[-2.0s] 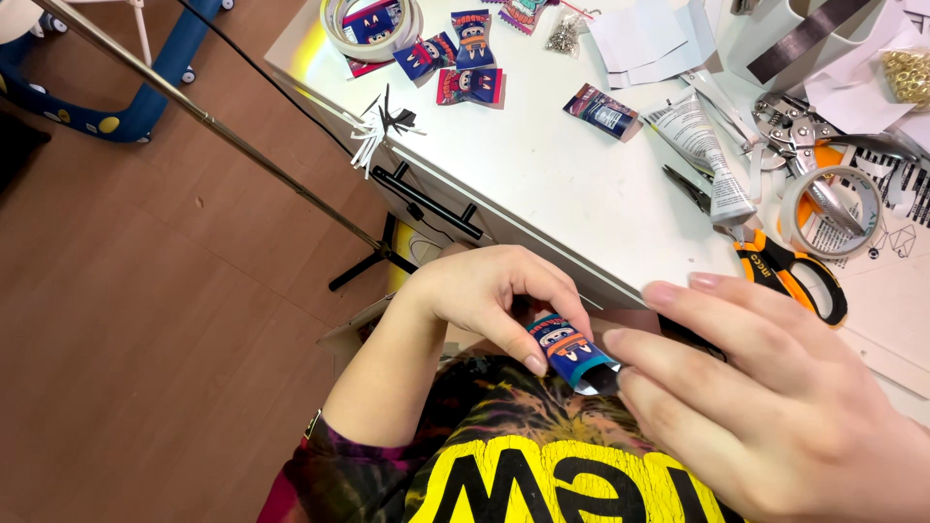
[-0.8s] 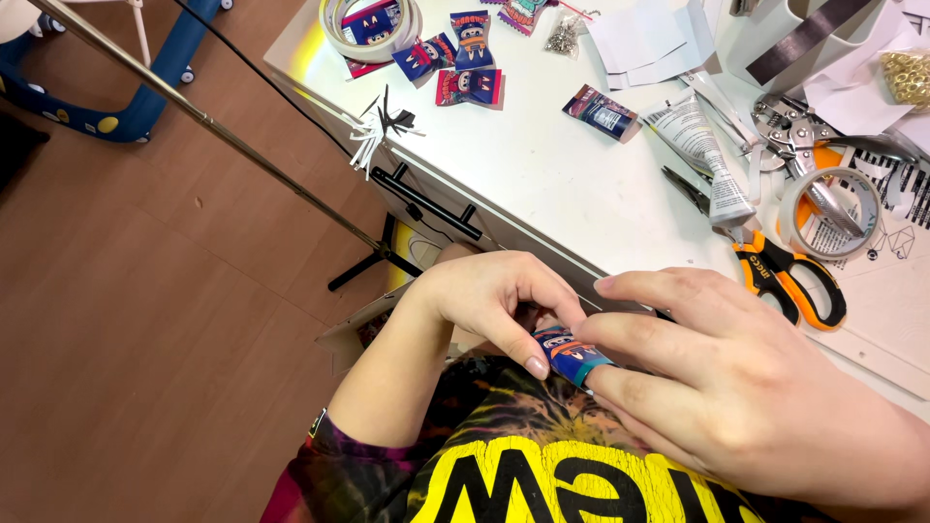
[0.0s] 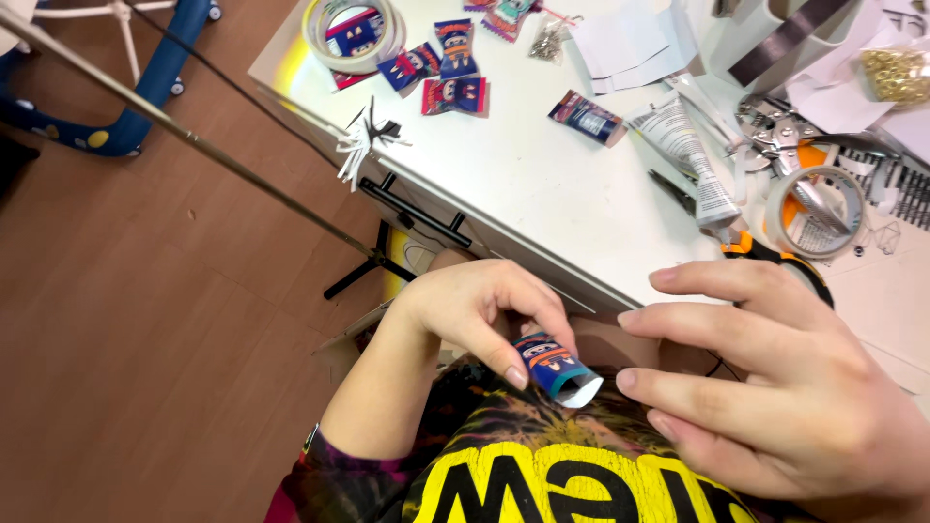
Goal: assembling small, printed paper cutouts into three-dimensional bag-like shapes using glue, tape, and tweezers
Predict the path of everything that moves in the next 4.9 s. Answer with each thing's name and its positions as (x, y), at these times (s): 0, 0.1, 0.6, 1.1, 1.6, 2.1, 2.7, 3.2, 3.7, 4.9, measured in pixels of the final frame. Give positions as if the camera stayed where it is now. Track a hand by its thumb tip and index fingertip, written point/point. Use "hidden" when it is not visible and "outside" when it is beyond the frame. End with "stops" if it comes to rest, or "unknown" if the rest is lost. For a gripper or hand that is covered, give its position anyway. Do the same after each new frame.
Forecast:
blue and teal printed paper packet: (557, 369) (551, 365) (596, 322) (562, 261) (550, 273) (542, 250) (536, 248) (532, 245) (529, 249) (532, 267)
silver tweezers: (740, 169) (740, 169) (740, 169) (750, 143) (760, 117) (772, 87) (823, 239) (703, 367) (709, 359) (662, 368)
left hand: (523, 387)/(571, 356) (524, 381)/(571, 352) (553, 300)/(598, 261) (526, 230)/(545, 229) (500, 248)/(524, 232) (500, 234)/(533, 210) (489, 225)/(534, 197) (489, 230)/(519, 194) (490, 231)/(520, 197) (494, 251)/(542, 202)
right hand: (662, 405)/(628, 385) (643, 412)/(629, 383) (578, 329)/(629, 280) (724, 134)/(723, 119) (705, 113)/(720, 128) (787, 131)/(747, 112) (865, 276)/(852, 216) (765, 420)/(754, 360) (722, 369)/(727, 337) (638, 387)/(648, 354)

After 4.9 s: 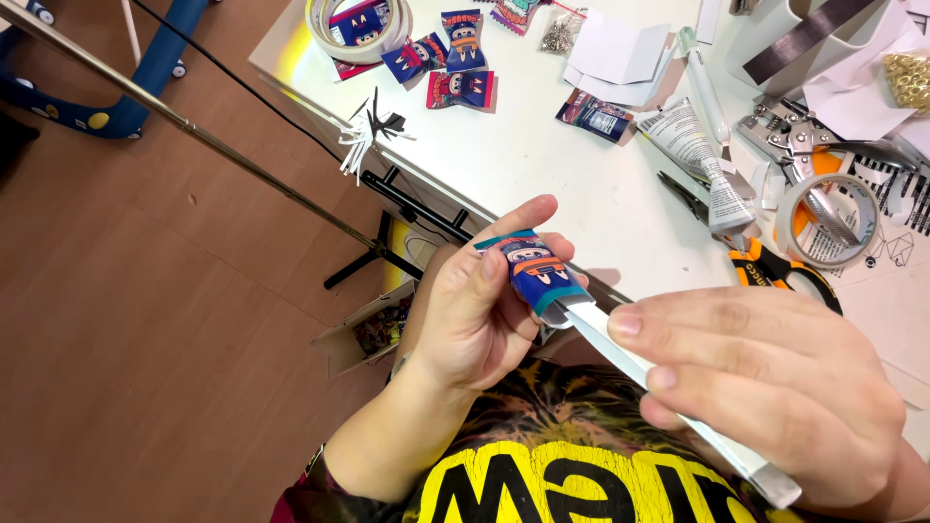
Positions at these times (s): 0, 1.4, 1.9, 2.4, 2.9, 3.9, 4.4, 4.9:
blue and teal printed paper packet: (535, 273) (523, 271) (519, 273) (522, 278) (515, 263) (548, 211) (592, 160) (587, 201)
silver tweezers: (668, 389) (611, 367) (621, 378) (642, 391) (777, 312) (766, 224) (762, 190) (762, 190)
left hand: (496, 257)/(548, 204) (466, 213)/(508, 240) (466, 213)/(509, 236) (465, 215)/(508, 239) (468, 231)/(495, 231) (501, 208)/(517, 210) (580, 193)/(563, 170) (571, 191)/(574, 179)
right hand: (642, 409)/(654, 375) (598, 388)/(604, 354) (618, 405)/(619, 373) (635, 402)/(633, 377) (897, 388)/(836, 312) (760, 224)/(743, 175) (578, 202)/(587, 191) (582, 188)/(585, 180)

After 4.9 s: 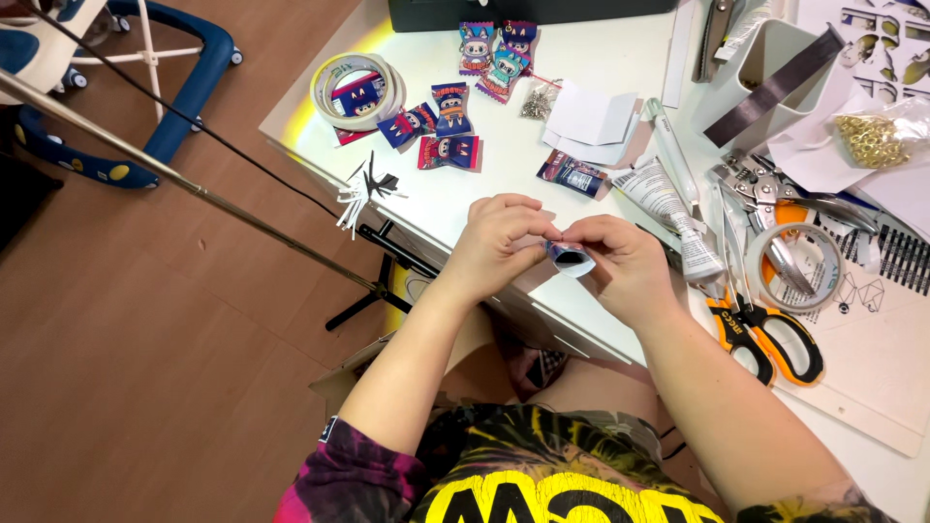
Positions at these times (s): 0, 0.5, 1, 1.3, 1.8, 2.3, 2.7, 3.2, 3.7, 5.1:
blue and teal printed paper packet: (568, 257) (569, 268) (567, 228) (571, 224) (568, 238) (570, 233) (570, 263) (582, 274) (562, 337) (601, 454)
small black filler piece: (570, 257) (570, 269) (568, 224) (573, 220) (566, 238) (570, 231) (566, 269) (581, 275) hidden hidden
left hand: (553, 247)/(555, 237) (556, 254)/(552, 250) (558, 249)/(555, 249) (562, 246)/(555, 249) (560, 248)/(555, 250) (552, 249)/(544, 253) (565, 292)/(574, 224) (590, 305)/(592, 242) (573, 364)/(591, 316) (575, 480)/(623, 434)
right hand: (563, 245)/(565, 239) (568, 252)/(568, 249) (564, 250)/(571, 245) (571, 248)/(580, 250) (558, 256)/(570, 247) (570, 251)/(581, 218) (571, 270)/(570, 247) (584, 285)/(606, 262) (619, 327)/(618, 305) (659, 478)/(621, 452)

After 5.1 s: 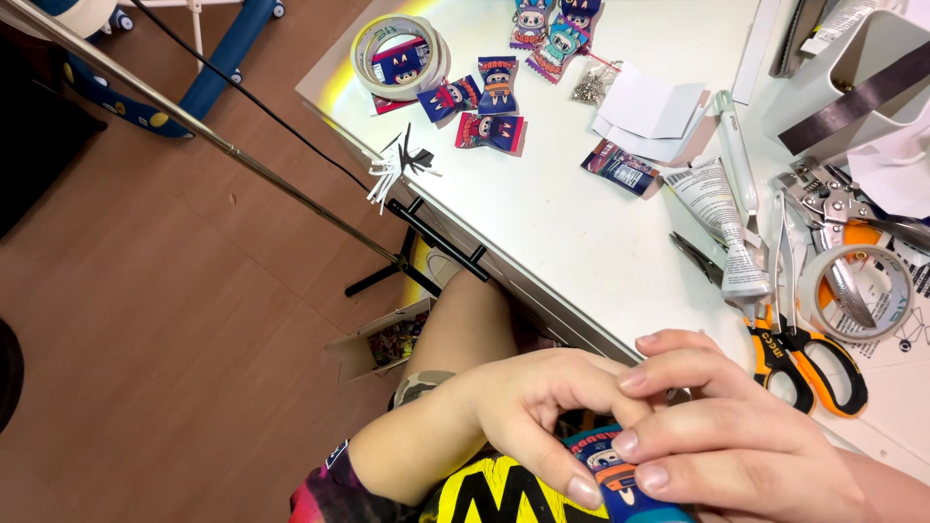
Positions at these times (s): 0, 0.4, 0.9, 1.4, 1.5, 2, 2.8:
blue and teal printed paper packet: (622, 477) (689, 485) (685, 459) (692, 489) (654, 492) (663, 500) (706, 484)
left hand: (590, 500)/(648, 459) (626, 496)/(680, 462) (629, 474)/(683, 445) (628, 492)/(679, 459) (632, 522)/(696, 481) outside/(724, 513) (653, 484)/(711, 454)
right hand: (684, 513)/(645, 479) (714, 509)/(680, 462) (699, 485)/(686, 444) (749, 522)/(694, 483) outside/(695, 513) outside (726, 508)/(727, 477)

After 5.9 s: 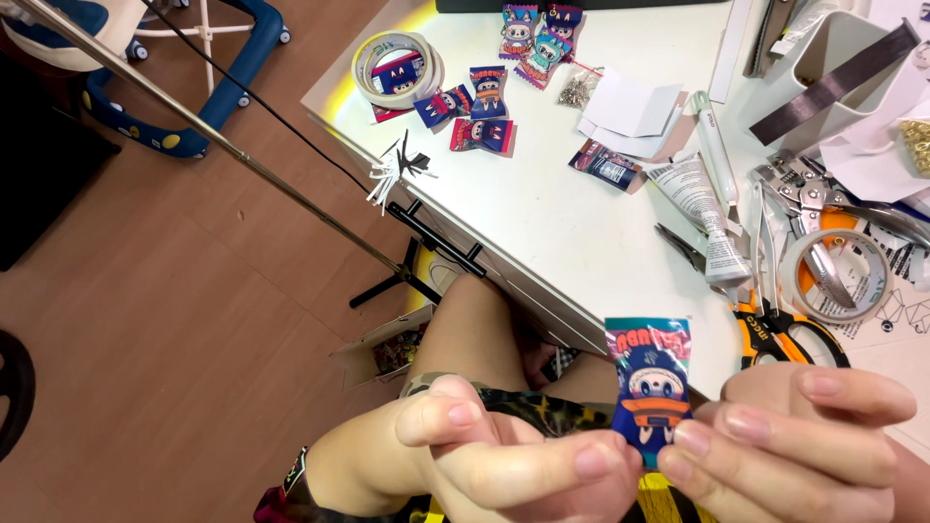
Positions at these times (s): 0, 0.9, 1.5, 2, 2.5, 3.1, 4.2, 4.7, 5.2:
blue and teal printed paper packet: (650, 386) (563, 271) (571, 306) (562, 283) (573, 251) (576, 293) (599, 337) (572, 286) (580, 224)
left hand: (558, 439)/(606, 463) (553, 295)/(558, 299) (564, 279)/(556, 285) (556, 256)/(557, 252) (548, 262)/(541, 268) (570, 294)/(564, 272) (573, 366)/(593, 376) (570, 343)/(559, 368) (570, 253)/(565, 255)
right hand: (832, 498)/(815, 476) (582, 300)/(578, 295) (590, 277)/(593, 287) (587, 263)/(571, 262) (610, 245)/(612, 247) (602, 286)/(600, 288) (644, 401)/(633, 375) (606, 339)/(596, 340) (578, 254)/(581, 263)

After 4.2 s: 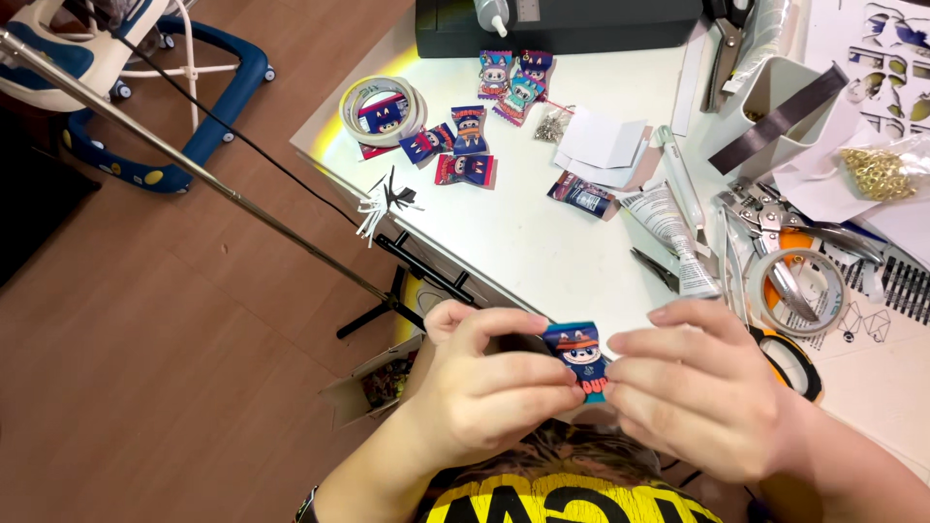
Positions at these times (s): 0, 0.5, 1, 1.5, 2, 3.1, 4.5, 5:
blue and teal printed paper packet: (578, 360) (552, 312) (558, 252) (557, 248) (553, 238) (522, 270) (539, 258) (534, 266)
left hand: (555, 389)/(575, 398) (551, 368)/(543, 391) (550, 280)/(545, 281) (548, 265)/(546, 274) (551, 261)/(553, 272) (494, 265)/(495, 268) (518, 279)/(513, 289) (506, 258)/(504, 270)
right hand: (622, 419)/(612, 395) (586, 362)/(578, 363) (558, 280)/(561, 289) (564, 263)/(568, 277) (557, 260)/(557, 268) (552, 276)/(553, 278) (562, 264)/(563, 258) (550, 277)/(554, 275)

